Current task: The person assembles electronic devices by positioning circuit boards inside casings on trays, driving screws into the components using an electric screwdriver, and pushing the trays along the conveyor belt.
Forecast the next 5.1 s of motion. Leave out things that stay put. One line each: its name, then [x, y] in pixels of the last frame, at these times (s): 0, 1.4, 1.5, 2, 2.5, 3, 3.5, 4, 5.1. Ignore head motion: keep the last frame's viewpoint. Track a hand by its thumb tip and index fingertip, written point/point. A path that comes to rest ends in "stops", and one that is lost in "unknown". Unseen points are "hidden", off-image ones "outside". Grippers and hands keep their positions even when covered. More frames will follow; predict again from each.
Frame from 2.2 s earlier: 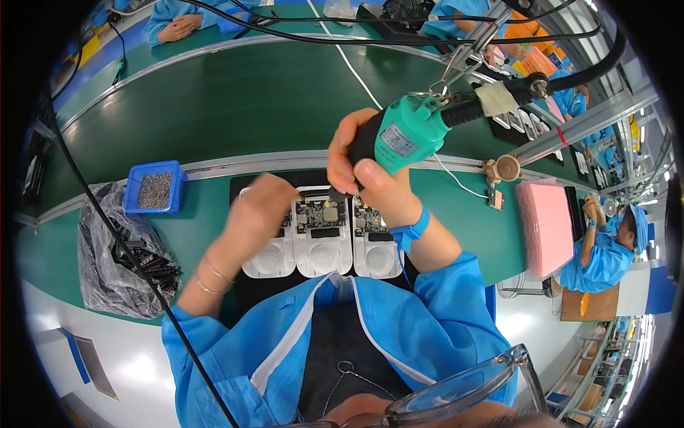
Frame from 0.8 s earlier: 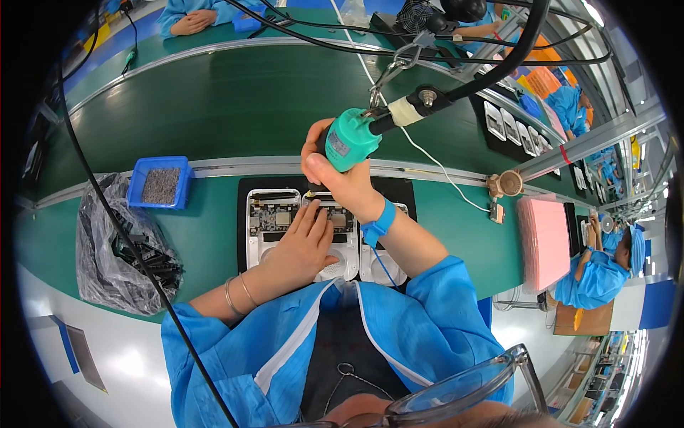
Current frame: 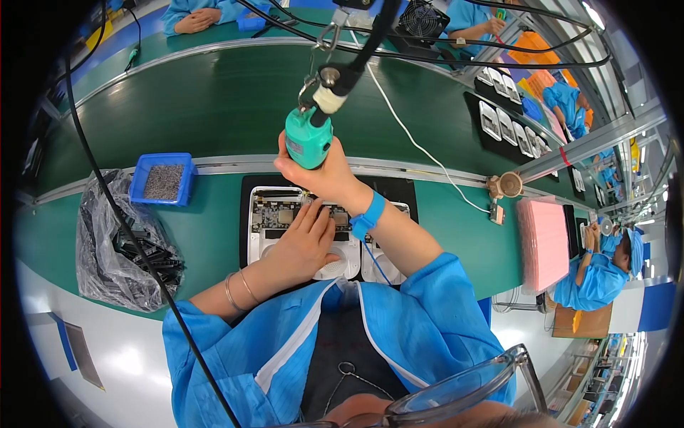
green and black electric screwdriver: [307, 141] [345, 126] [350, 126] [349, 137] [357, 144] [285, 118] [262, 126] [231, 132] [575, 225]
left hand: [336, 260]/[331, 223] [157, 170]/[156, 168] [161, 165]/[161, 162] [290, 221]/[284, 216] [283, 225]/[278, 214] [292, 250]/[279, 214] [293, 250]/[281, 214] [291, 250]/[280, 214] [214, 259]/[210, 244]
right hand: [276, 164]/[280, 149] [304, 147]/[307, 129] [306, 146]/[310, 128] [308, 160]/[301, 140] [315, 165]/[308, 140] [246, 137]/[251, 121] [228, 150]/[231, 132] [203, 167]/[212, 146] [577, 235]/[564, 200]

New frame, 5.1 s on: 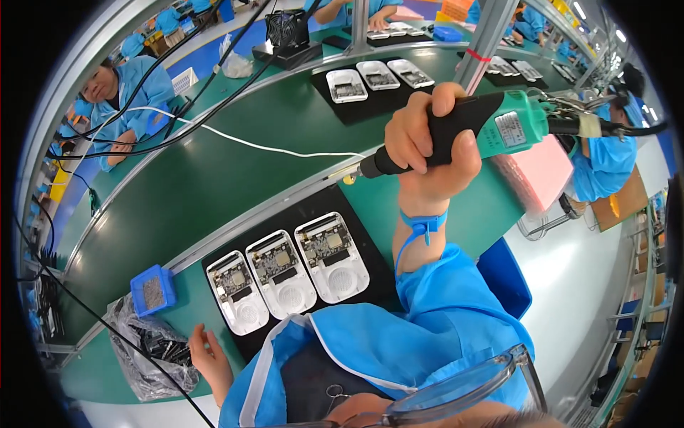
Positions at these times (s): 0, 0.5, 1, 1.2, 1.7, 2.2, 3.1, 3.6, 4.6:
green and black electric screwdriver: [470, 129] [503, 199] [498, 226] [489, 223] [497, 234] [511, 253] [523, 322] [525, 314] [249, 303]
left hand: [211, 334]/[204, 325] [231, 336]/[223, 330] [221, 335]/[231, 329] [224, 337]/[233, 333] [202, 378]/[216, 382] [278, 308]/[298, 344] [295, 363]/[283, 375] [283, 338]/[274, 321] [288, 314]/[281, 294]
right hand: [478, 142]/[437, 109] [471, 243]/[449, 180] [450, 292]/[453, 214] [458, 277]/[459, 203] [470, 283]/[471, 209] [507, 309]/[482, 296] [509, 347]/[486, 373] [503, 343]/[473, 368] [401, 186]/[395, 165]

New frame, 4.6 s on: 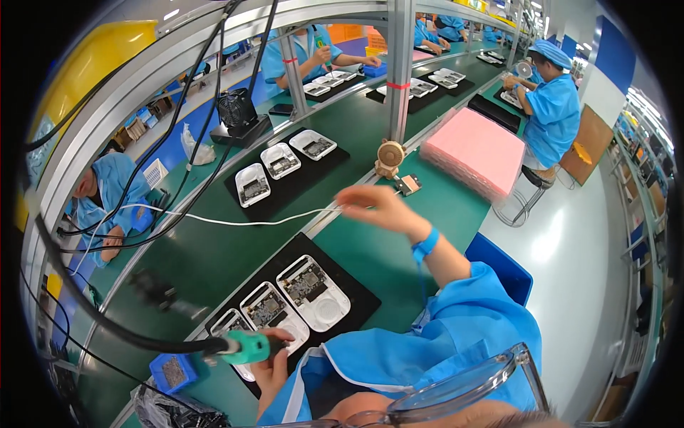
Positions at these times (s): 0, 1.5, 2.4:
green and black electric screwdriver: [250, 347] [224, 356] [228, 353]
small power adapter on a white cable: [407, 185] [427, 175] [408, 189]
left hand: [286, 351]/[276, 333] [265, 362]/[248, 344] [266, 362]/[250, 342]
right hand: [352, 217]/[342, 201] [417, 178]/[421, 171] [399, 190]/[394, 188]

